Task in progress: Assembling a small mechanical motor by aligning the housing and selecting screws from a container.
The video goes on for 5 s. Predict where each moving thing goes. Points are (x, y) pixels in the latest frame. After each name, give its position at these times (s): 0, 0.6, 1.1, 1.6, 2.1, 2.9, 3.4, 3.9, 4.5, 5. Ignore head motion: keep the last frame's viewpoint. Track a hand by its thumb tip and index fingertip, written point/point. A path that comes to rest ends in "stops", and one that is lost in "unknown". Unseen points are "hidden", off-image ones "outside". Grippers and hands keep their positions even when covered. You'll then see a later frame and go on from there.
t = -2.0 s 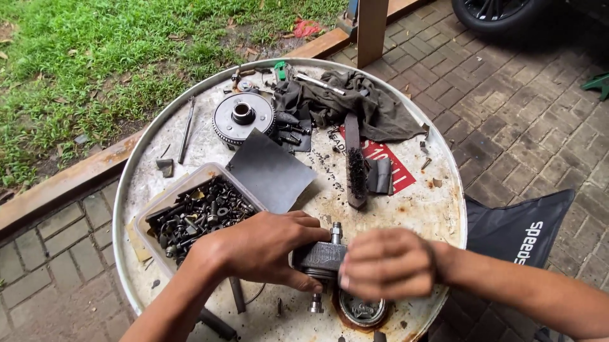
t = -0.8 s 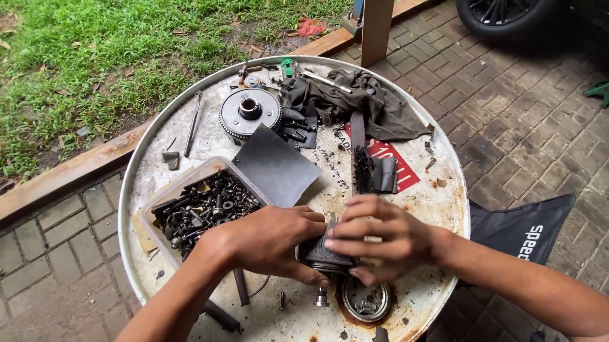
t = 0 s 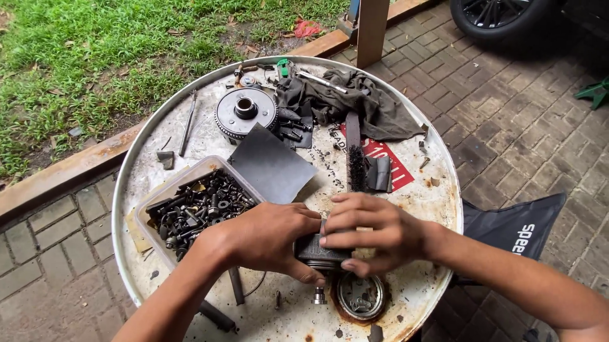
steel crankshaft assembly: (321, 249) (317, 250) (317, 251) (315, 253) (315, 251) (319, 254) (314, 255) (308, 252) stops
left hand: (319, 287)/(309, 245) (319, 289)/(314, 248) (322, 289)/(309, 247) (325, 296)/(314, 247) (322, 288)/(332, 222) (323, 291)/(318, 248) (325, 293)/(308, 254) (322, 285)/(299, 249) (326, 286)/(309, 251) (325, 290)/(302, 253)
right hand: (342, 262)/(325, 245) (336, 263)/(326, 249) (333, 260)/(320, 245) (341, 279)/(321, 265) (332, 295)/(327, 284) (322, 253)/(308, 249) (330, 270)/(325, 265) (334, 309)/(322, 286) (319, 294)/(320, 283) (319, 278)/(320, 275)

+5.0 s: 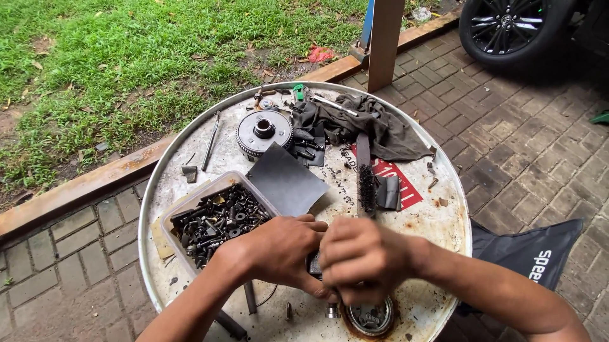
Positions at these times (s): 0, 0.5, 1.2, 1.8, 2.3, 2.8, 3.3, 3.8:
steel crankshaft assembly: (318, 265) (325, 268) (319, 267) (318, 266) (316, 267) (336, 264) (323, 265) (326, 264)
left hand: (335, 301)/(313, 265) (333, 303)/(313, 263) (332, 299)/(310, 265) (333, 302)/(308, 268) (334, 297)/(317, 266) (334, 307)/(338, 238) (313, 294)/(318, 259) (317, 287)/(318, 259)
right hand: (329, 286)/(330, 284) (331, 263)/(326, 264) (332, 279)/(332, 277) (335, 295)/(331, 282) (335, 309)/(325, 291) (346, 210)/(339, 216) (345, 291)/(330, 282) (345, 284)/(339, 282)

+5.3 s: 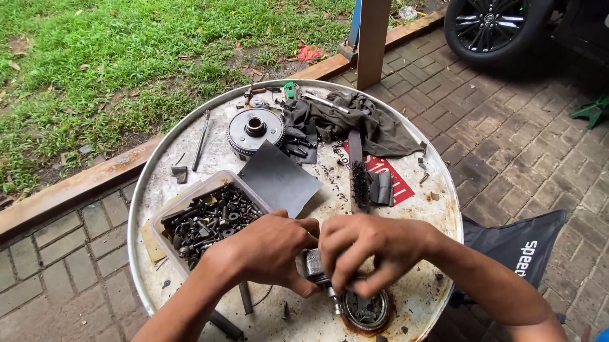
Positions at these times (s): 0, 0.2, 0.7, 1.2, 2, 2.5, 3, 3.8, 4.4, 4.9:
small folded piece of gray sandpaper: hidden hidden (349, 257) hidden hidden (342, 243) (344, 244) (350, 260) (359, 232) (370, 248)
left hand: (318, 299)/(321, 262) (321, 295)/(314, 264) (322, 295)/(315, 270) (320, 298)/(322, 256) (317, 293)/(318, 261) (319, 299)/(316, 260) (321, 296)/(324, 261) (321, 298)/(329, 256) (313, 298)/(325, 256) (313, 298)/(327, 247)
right hand: (346, 290)/(339, 294) (331, 260)/(322, 259) (337, 278)/(327, 279) (343, 287)/(335, 292) (339, 257)/(328, 257) (341, 268)/(332, 269) (333, 255)/(321, 256) (349, 267)/(335, 272) (353, 244)/(340, 246) (381, 266)/(348, 244)

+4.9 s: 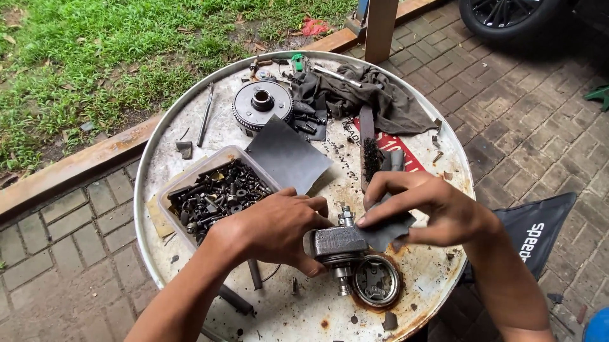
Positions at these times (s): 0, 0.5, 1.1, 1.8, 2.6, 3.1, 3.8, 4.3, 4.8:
steel crankshaft assembly: (341, 243) (340, 240) (334, 246) (340, 243) (340, 241) (339, 243) (335, 246) (334, 246) (330, 255)
small folded piece of gray sandpaper: (386, 228) (367, 226) (342, 235) (373, 232) (368, 218) (369, 232) (374, 227) (354, 230) (335, 246)
left hand: (323, 277)/(336, 227) (321, 275)/(335, 224) (318, 276)/(313, 241) (315, 278)/(318, 242) (312, 281)/(319, 238) (321, 265)/(324, 235) (316, 270)/(333, 230) (307, 282)/(314, 241) (307, 288)/(310, 241)
right hand: (398, 246)/(363, 224) (356, 244)/(350, 218) (329, 252)/(317, 220) (360, 243)/(352, 232) (353, 231)/(346, 216) (357, 251)/(348, 223) (361, 252)/(337, 224) (340, 240)/(342, 228) (322, 256)/(322, 244)

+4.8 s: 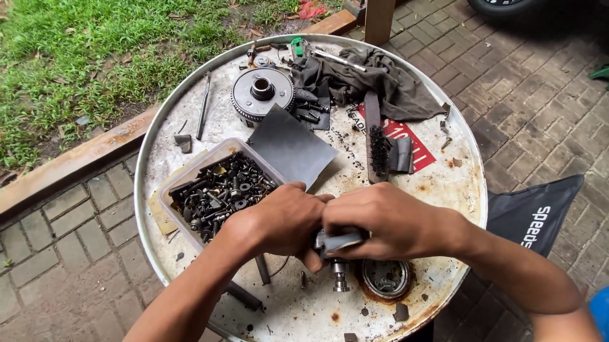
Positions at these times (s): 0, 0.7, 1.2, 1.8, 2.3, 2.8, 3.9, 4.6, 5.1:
small folded piece of gray sandpaper: (344, 239) (363, 236) (339, 237) (360, 233) (335, 238) (346, 239) (336, 237) (334, 235) (351, 222)
left hand: (315, 282)/(317, 234) (320, 280)/(305, 238) (316, 273)/(305, 239) (315, 275)/(307, 234) (315, 275)/(302, 234) (323, 280)/(313, 230) (336, 275)/(318, 231) (332, 275)/(328, 229) (342, 276)/(314, 232)
right hand: (331, 250)/(330, 237) (344, 242)/(324, 215) (324, 253)/(321, 215) (345, 241)/(328, 213) (319, 253)/(317, 216) (334, 255)/(326, 225) (320, 257)/(333, 224) (316, 250)/(327, 217) (330, 242)/(341, 217)

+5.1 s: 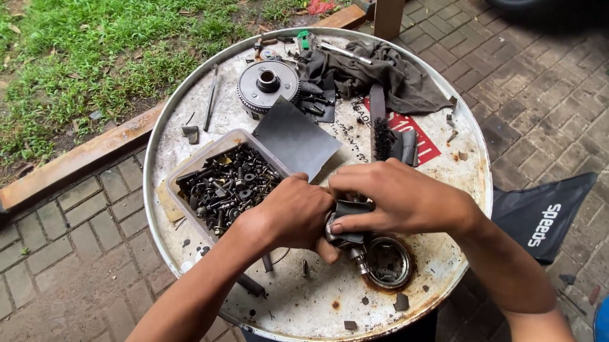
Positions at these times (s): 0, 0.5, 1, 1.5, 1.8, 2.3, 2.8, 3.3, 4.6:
small folded piece of gray sandpaper: (353, 211) (348, 211) (355, 220) (361, 218) (364, 220) (353, 218) (343, 219) (362, 213) (339, 226)
left hand: (344, 265)/(317, 222) (334, 262)/(312, 227) (338, 268)/(317, 227) (339, 272)/(319, 227) (334, 270)/(317, 227) (329, 265)/(316, 229) (329, 259)/(316, 225) (336, 269)/(319, 225) (324, 235)/(310, 221)
right hand: (332, 230)/(343, 206) (331, 225)/(334, 203) (332, 239)/(334, 214) (341, 233)/(341, 215) (341, 234)/(338, 224) (329, 222)/(332, 220) (322, 232)/(330, 213) (340, 229)/(339, 209) (315, 250)/(325, 210)

